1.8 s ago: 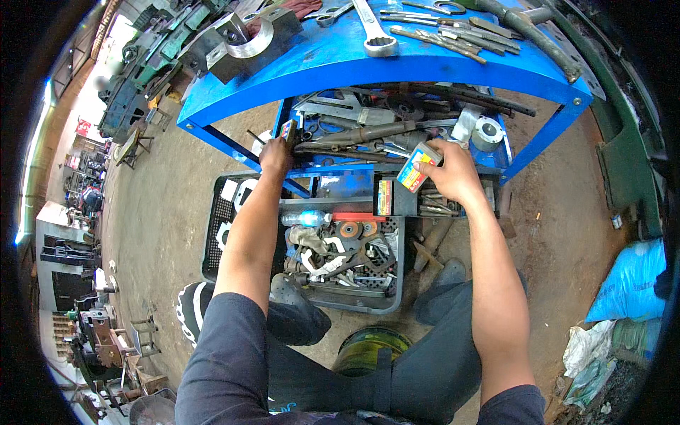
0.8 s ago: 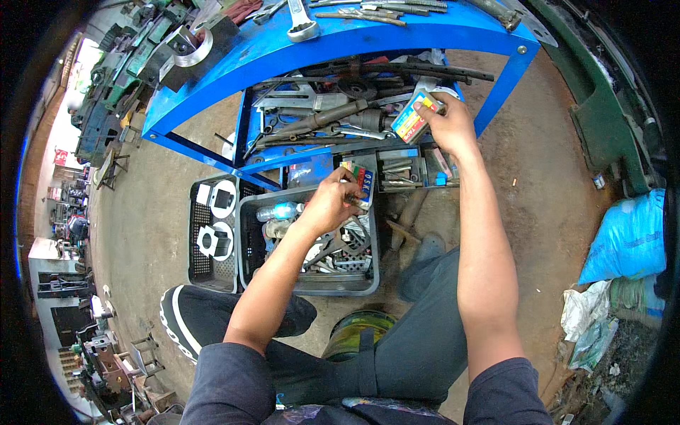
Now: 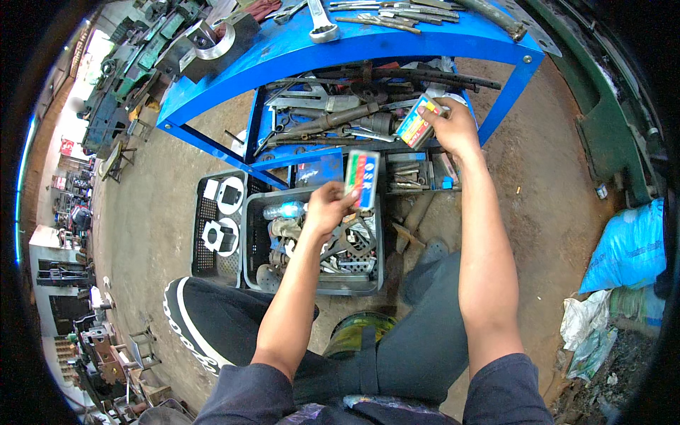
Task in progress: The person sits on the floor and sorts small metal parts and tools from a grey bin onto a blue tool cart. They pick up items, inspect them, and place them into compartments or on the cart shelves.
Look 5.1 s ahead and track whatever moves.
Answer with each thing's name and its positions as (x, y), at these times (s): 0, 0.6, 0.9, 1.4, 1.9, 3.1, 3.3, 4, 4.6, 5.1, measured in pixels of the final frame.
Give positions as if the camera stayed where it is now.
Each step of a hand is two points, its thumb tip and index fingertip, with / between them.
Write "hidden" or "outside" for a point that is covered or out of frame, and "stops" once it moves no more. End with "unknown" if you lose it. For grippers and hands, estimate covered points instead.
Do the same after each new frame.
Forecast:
stack of yellow-and-blue labelled boxes: (420, 121) (423, 134) (421, 149) (418, 159) (402, 159) (387, 161) stops
OSK box with blue, red and green label: (362, 178) (423, 174) (415, 180) stops
left hand: (359, 193)/(354, 193) (402, 170)/(394, 166) (379, 188)/(371, 176) (335, 257)/(343, 234) (267, 266)/(273, 237) (273, 283)/(279, 252) (274, 284)/(279, 254) (275, 283)/(281, 252) (282, 281)/(289, 246) (291, 277)/(301, 243)
right hand: (417, 109)/(429, 104) (420, 122)/(434, 116) (422, 137)/(434, 141) (425, 152)/(435, 150) (422, 148)/(433, 130) (359, 174)/(366, 167) (360, 175)/(369, 170) (384, 101)/(385, 91) (461, 21)/(463, 8) (451, 28)/(447, 8)

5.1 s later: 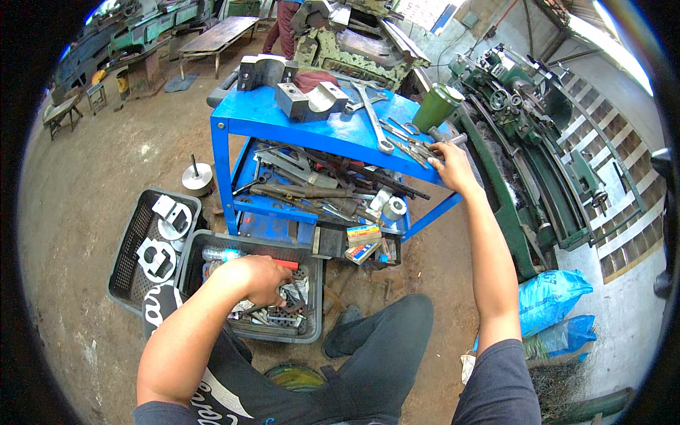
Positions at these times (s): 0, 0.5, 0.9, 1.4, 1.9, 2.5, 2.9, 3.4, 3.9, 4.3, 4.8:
bunch of steel taps: (425, 151) (426, 151) (429, 152) (432, 151) (385, 212) (330, 243) (331, 244) (332, 213) (333, 214) (337, 213) (337, 221)
right hand: (430, 161)/(432, 148) (431, 164)/(437, 154) (435, 163)/(442, 153) (440, 156)/(442, 147) (402, 206)/(404, 194) (336, 245)/(333, 239) (339, 243)/(333, 236) (340, 228)/(336, 228) (340, 232)/(337, 230) (349, 227)/(347, 228) (347, 230)/(343, 229)

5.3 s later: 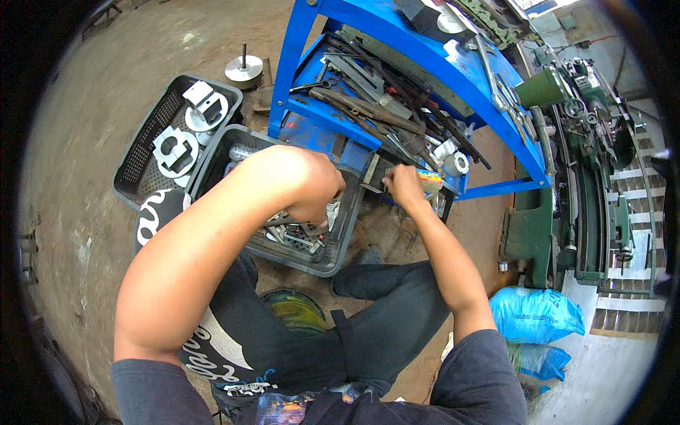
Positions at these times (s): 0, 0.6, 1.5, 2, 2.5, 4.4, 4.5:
steel tap: hidden (526, 128) (489, 149) (393, 171) (394, 167) hidden hidden
left hand: (317, 225)/(333, 195) (320, 227)/(331, 193) (322, 234)/(334, 201) (320, 235)/(324, 203) (320, 232)/(319, 206) (317, 229)/(325, 194) (318, 229)/(327, 194)
right hand: (389, 179)/(394, 178) (534, 128)/(536, 125) (494, 150)/(497, 144) (393, 170)/(400, 165) (399, 174)/(392, 164) (532, 133)/(529, 123) (532, 134)/(528, 123)

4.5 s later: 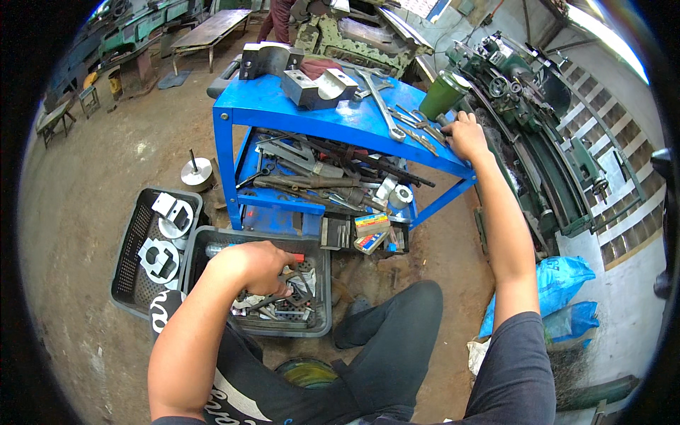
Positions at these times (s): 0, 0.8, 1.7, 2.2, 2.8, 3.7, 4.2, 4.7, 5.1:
steel tap: (444, 134) (450, 136) (334, 233) (335, 233) hidden hidden hidden hidden hidden
small steel bit: hidden hidden hidden hidden (437, 143) (470, 131) (338, 224) (333, 233) (331, 234)
right hand: (451, 139)/(445, 131) (451, 139)/(456, 132) (338, 231)/(333, 232) (357, 218)/(353, 214) (441, 146)/(444, 140) (471, 129)/(474, 128) (336, 222)/(341, 220) (332, 235)/(331, 224) (331, 236)/(330, 228)

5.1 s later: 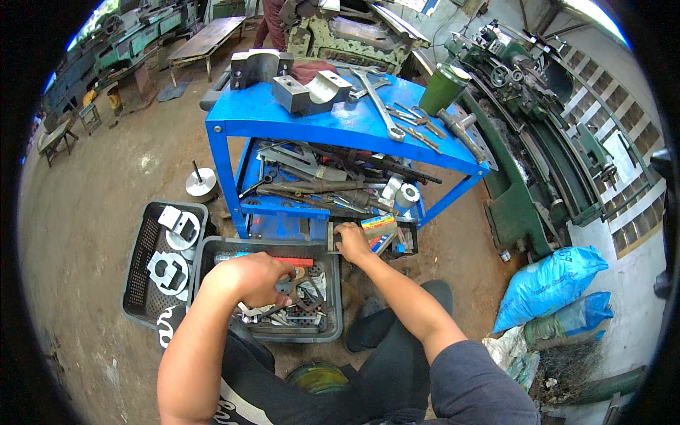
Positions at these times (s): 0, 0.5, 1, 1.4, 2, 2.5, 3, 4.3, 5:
short flat steel tool bit: hidden (432, 130) (432, 130) (441, 133) (437, 129) (444, 116) (434, 117) (438, 129) (438, 129)
right hand: (338, 240)/(336, 232) (427, 143)/(432, 137) (431, 139)/(435, 133) (450, 137)/(448, 128) (437, 136)/(438, 129) (444, 122)/(447, 117) (430, 118)/(430, 112) (450, 153)/(454, 148) (369, 227)/(387, 221)

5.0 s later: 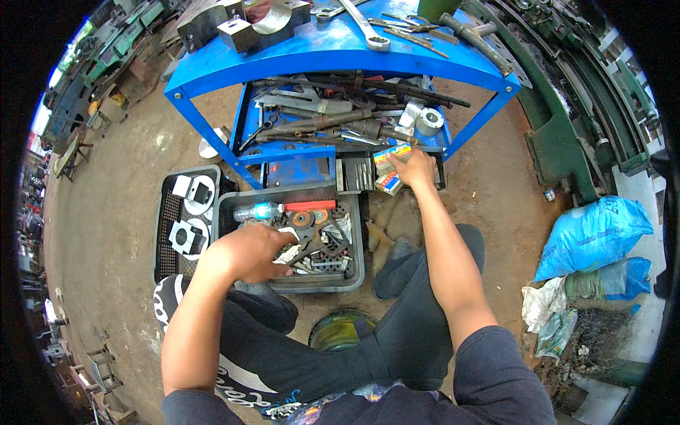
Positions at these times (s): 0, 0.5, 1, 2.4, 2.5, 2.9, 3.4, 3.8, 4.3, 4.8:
stack of yellow-and-blue labelled boxes: (392, 158) (382, 149) (394, 143) (393, 139) (391, 140) (407, 139) (407, 138) stops
thin drill bit: (389, 22) (389, 22) (389, 22) (386, 29) (385, 27) (293, 89) (339, 149) (346, 154) hidden hidden
left hand: (288, 273)/(291, 242) (285, 271)/(288, 241) (294, 261)/(299, 235) (392, 33)/(383, 28) (387, 23)/(376, 20) (291, 92)/(289, 83) (342, 160)/(340, 160) (345, 160)/(342, 162) (348, 159)/(346, 164) (339, 168)/(338, 168)
right hand: (387, 161)/(409, 153) (381, 149)/(392, 132) (414, 127)/(403, 124) (409, 117)/(391, 118) (409, 119)/(391, 119) (421, 121)/(400, 119) (421, 116)/(402, 116) (423, 113)/(404, 114) stops

